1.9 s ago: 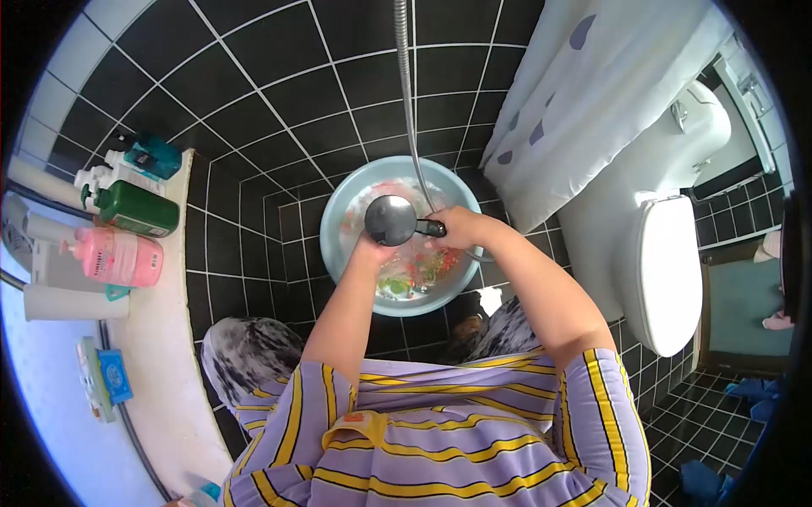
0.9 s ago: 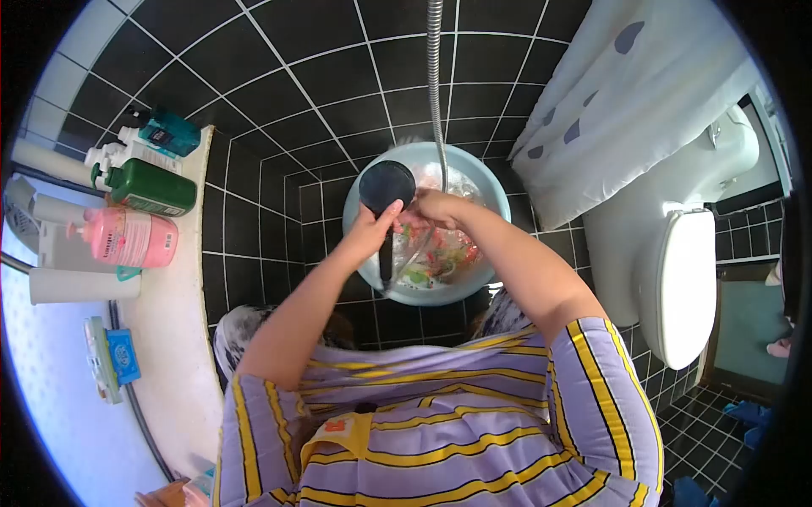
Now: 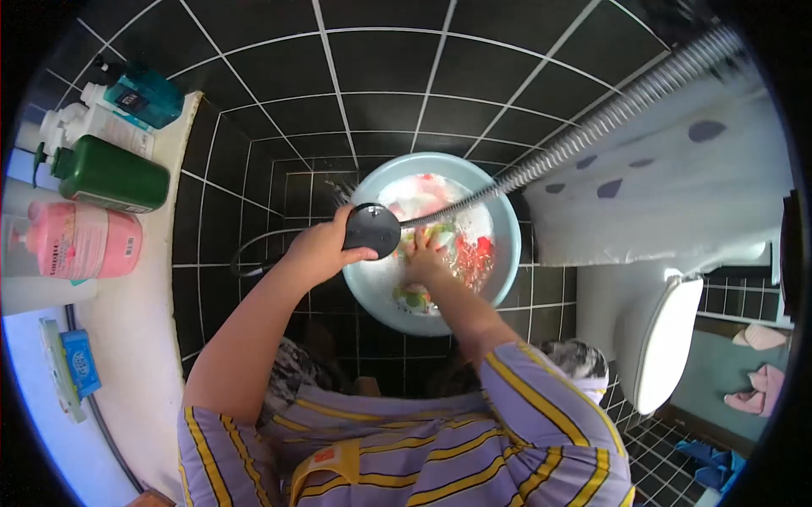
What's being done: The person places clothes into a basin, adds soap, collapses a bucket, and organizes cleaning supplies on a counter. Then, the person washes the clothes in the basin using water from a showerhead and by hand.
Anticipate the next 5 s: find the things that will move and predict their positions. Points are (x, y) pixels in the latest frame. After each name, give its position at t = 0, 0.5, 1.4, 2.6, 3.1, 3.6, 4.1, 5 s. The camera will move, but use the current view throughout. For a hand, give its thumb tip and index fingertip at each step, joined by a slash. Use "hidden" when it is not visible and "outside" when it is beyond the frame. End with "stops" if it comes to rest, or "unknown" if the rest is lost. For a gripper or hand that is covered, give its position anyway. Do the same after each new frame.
black handheld showerhead: (367, 233) (361, 218) (350, 217) (366, 217) (368, 217) (366, 212) (368, 215) (358, 214)
multicolored floral garment: (444, 253) (430, 262) (527, 281) (462, 255) (447, 248) (455, 254) (429, 261) (429, 249)
left hand: (375, 258)/(347, 209) (373, 239)/(338, 201) (358, 233)/(349, 199) (377, 232)/(350, 199) (376, 228)/(354, 206) (377, 222)/(352, 202) (379, 226)/(358, 205) (372, 225)/(350, 201)
right hand: (409, 262)/(406, 241) (431, 261)/(433, 251) (616, 276)/(644, 232) (422, 262)/(430, 250) (438, 265)/(434, 232) (414, 249)/(417, 230) (460, 252)/(447, 227) (447, 248)/(439, 229)

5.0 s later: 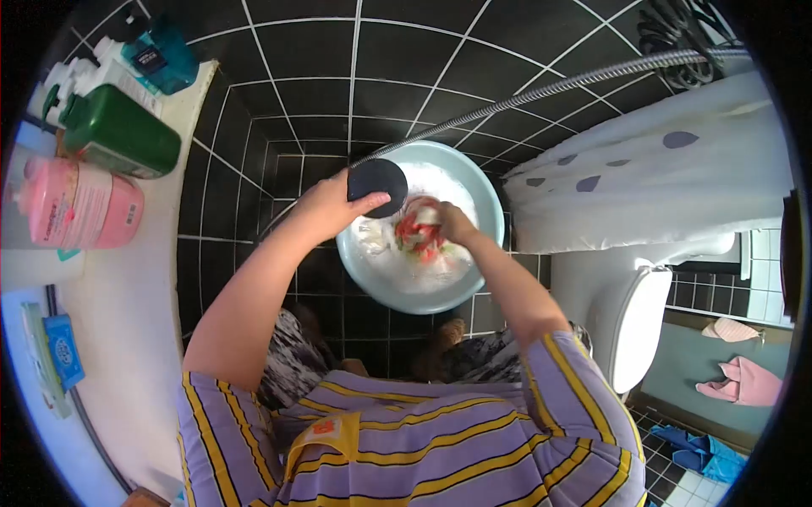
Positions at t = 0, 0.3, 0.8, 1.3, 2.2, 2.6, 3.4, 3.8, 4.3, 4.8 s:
black handheld showerhead: (373, 190) (379, 193) (381, 196) (383, 195) (377, 196) (372, 191) (370, 188) (372, 194) (390, 208) (377, 205)
multicolored floral garment: (421, 231) (437, 225) (428, 227) (434, 222) (427, 231) (450, 230) (455, 238) (422, 236) (456, 242) (456, 242)
left hand: (389, 199)/(363, 178) (392, 201)/(362, 183) (396, 204)/(364, 189) (398, 201)/(363, 184) (386, 200)/(365, 188) (386, 194)/(353, 184) (380, 189)/(356, 182) (383, 195)/(364, 182) (398, 215)/(380, 189) (387, 209)/(359, 186)
right hand: (437, 232)/(429, 213) (394, 251)/(398, 225) (411, 199)/(419, 199) (423, 259)/(417, 236) (454, 249)/(437, 214) (421, 210)/(406, 201) (487, 238)/(489, 215) (447, 241)/(450, 221) (389, 173)/(371, 175) (364, 213)/(358, 189)

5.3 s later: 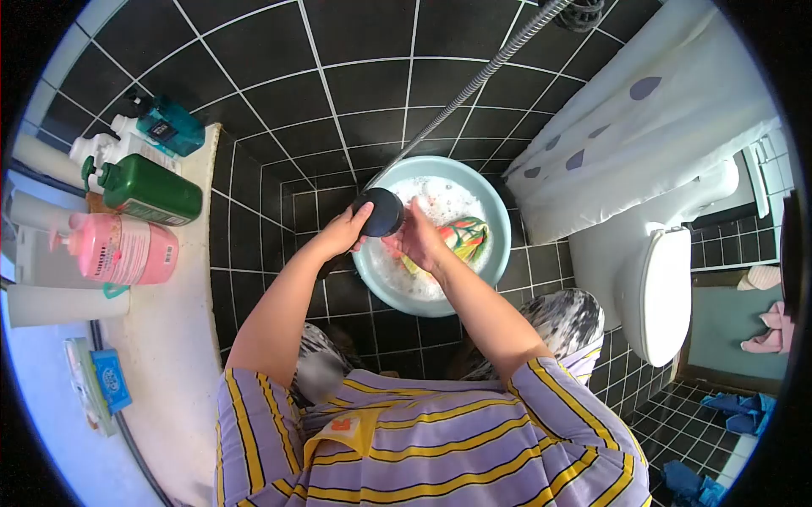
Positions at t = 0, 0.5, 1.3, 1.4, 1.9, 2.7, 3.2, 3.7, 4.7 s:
black handheld showerhead: (376, 215) (406, 205) (409, 195) (406, 195) (399, 198) (395, 201) (404, 198) (394, 191) (389, 190)
left hand: (371, 199)/(366, 217) (384, 241)/(381, 233) (398, 232)/(391, 227) (399, 232)/(392, 227) (391, 232)/(386, 226) (385, 234)/(378, 236) (396, 234)/(380, 249) (388, 226)/(377, 239) (376, 228)/(358, 210)
right hand: (411, 200)/(386, 208) (419, 185)/(413, 184) (402, 211)/(400, 209) (401, 212)/(400, 209) (398, 217)/(401, 208) (397, 222)/(398, 217) (393, 215)/(392, 210) (381, 206)/(381, 199) (368, 222)/(377, 215)

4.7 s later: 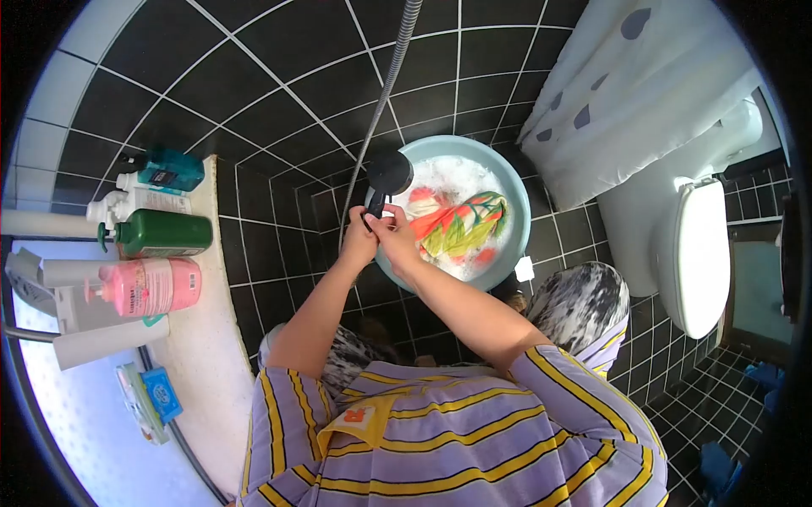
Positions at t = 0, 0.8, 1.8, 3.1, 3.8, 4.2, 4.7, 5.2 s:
black handheld showerhead: (386, 183) (384, 183) (442, 193) (434, 207) (430, 197) (442, 193) (446, 197) (420, 191)
left hand: (381, 222)/(361, 207) (377, 225)/(360, 206) (441, 230)/(422, 214) (427, 191)/(444, 193) (421, 238)/(429, 232) (435, 246)/(420, 227) (436, 247)/(425, 230) (419, 252)/(419, 237)
right hand: (368, 219)/(378, 210) (427, 194)/(416, 192) (416, 216)/(422, 216) (433, 234)/(440, 227) (419, 225)/(417, 227) (431, 216)/(426, 220) (432, 216)/(428, 224) (435, 238)/(427, 222)

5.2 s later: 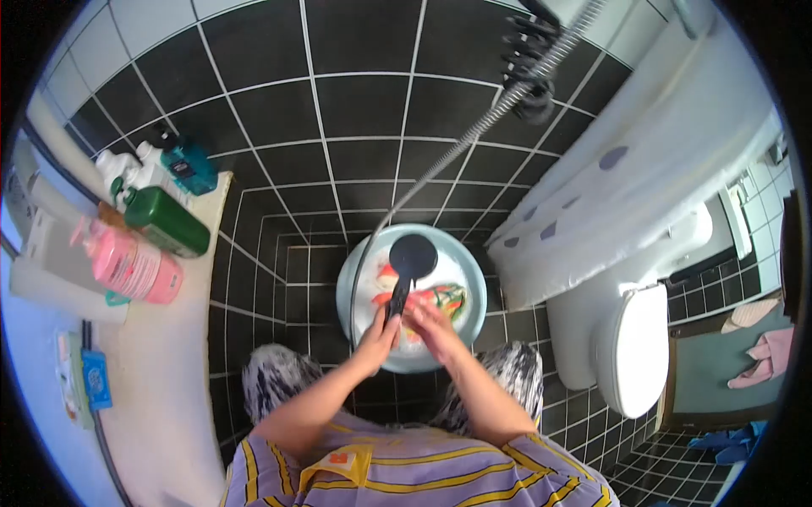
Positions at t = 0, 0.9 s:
black handheld showerhead: (409, 267) (416, 183)
left hand: (398, 319)/(398, 307) (458, 302)/(410, 234)
right hand: (415, 309)/(407, 295) (459, 245)/(445, 225)

